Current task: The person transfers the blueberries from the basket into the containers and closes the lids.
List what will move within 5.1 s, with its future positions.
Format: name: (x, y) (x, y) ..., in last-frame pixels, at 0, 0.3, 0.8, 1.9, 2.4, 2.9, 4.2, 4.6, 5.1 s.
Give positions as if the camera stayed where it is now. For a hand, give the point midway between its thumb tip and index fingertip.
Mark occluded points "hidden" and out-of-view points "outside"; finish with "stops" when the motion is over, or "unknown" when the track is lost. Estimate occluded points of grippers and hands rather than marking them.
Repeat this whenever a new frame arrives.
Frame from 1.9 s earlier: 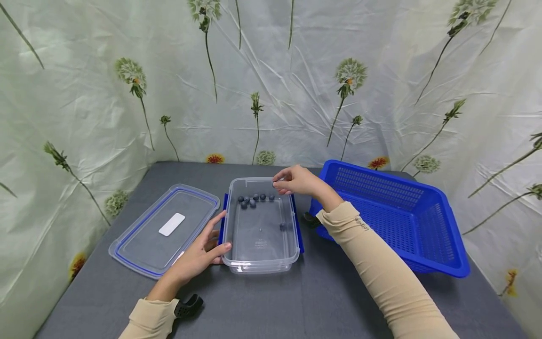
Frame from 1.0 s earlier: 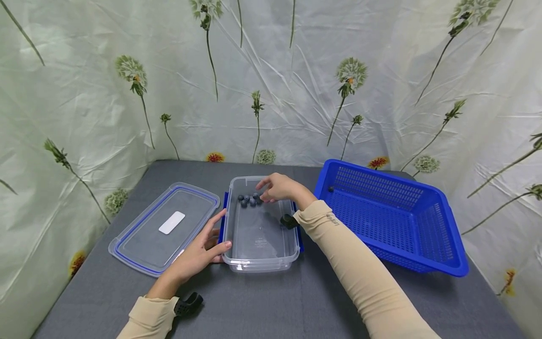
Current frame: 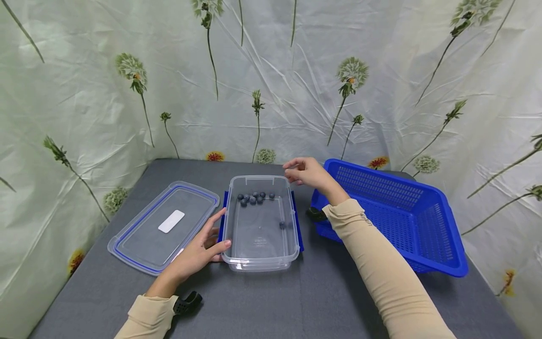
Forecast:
right hand: (282, 170) (298, 165) (322, 163) (331, 187) (329, 191) (330, 192) (331, 189) (328, 186) (327, 181)

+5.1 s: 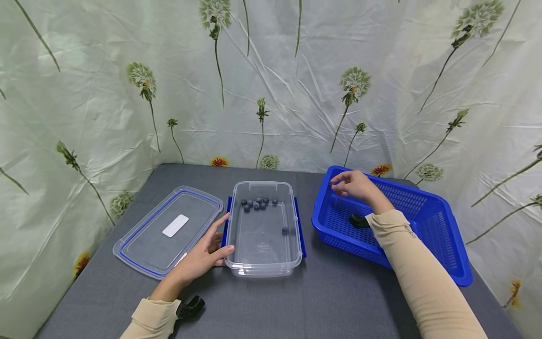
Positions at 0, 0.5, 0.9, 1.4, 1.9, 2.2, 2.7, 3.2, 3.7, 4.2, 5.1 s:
blueberry: (333, 186) (326, 179) (309, 178) (284, 184) (270, 188) (266, 195) (273, 206) (284, 218) stops
left hand: (229, 232) (229, 232) (228, 232) (228, 232) (228, 232) (228, 232) (229, 231) (228, 231) (222, 226) (190, 209) (137, 203)
right hand: (330, 187) (324, 180) (308, 180) (282, 185) (268, 191) (264, 197) (266, 199) (263, 197) (253, 194) (229, 197) (177, 234)

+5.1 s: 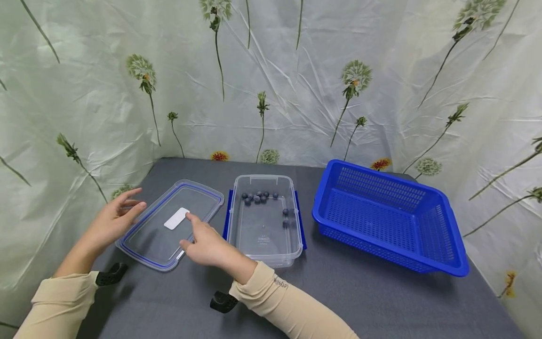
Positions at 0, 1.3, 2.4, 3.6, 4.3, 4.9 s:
clear plastic lid with blue seal: (173, 223) (171, 221) (175, 197) (264, 192) (283, 184) (280, 163)
left hand: (138, 196) (128, 219) (129, 203) (221, 205) (237, 191) (234, 177)
right hand: (179, 227) (186, 229) (200, 202) (295, 188) (315, 180) (311, 169)

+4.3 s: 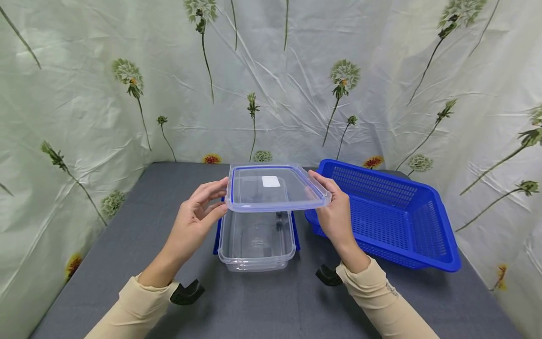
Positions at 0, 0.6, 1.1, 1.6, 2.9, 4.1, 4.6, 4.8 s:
clear plastic lid with blue seal: (273, 186) (269, 164) (262, 168) (260, 171) (255, 208) (254, 214) stops
left hand: (225, 194) (222, 180) (218, 179) (221, 181) (221, 212) (222, 218) (217, 218) (213, 220)
right hand: (305, 181) (300, 170) (297, 167) (296, 173) (279, 212) (276, 220) (277, 221) (283, 224)

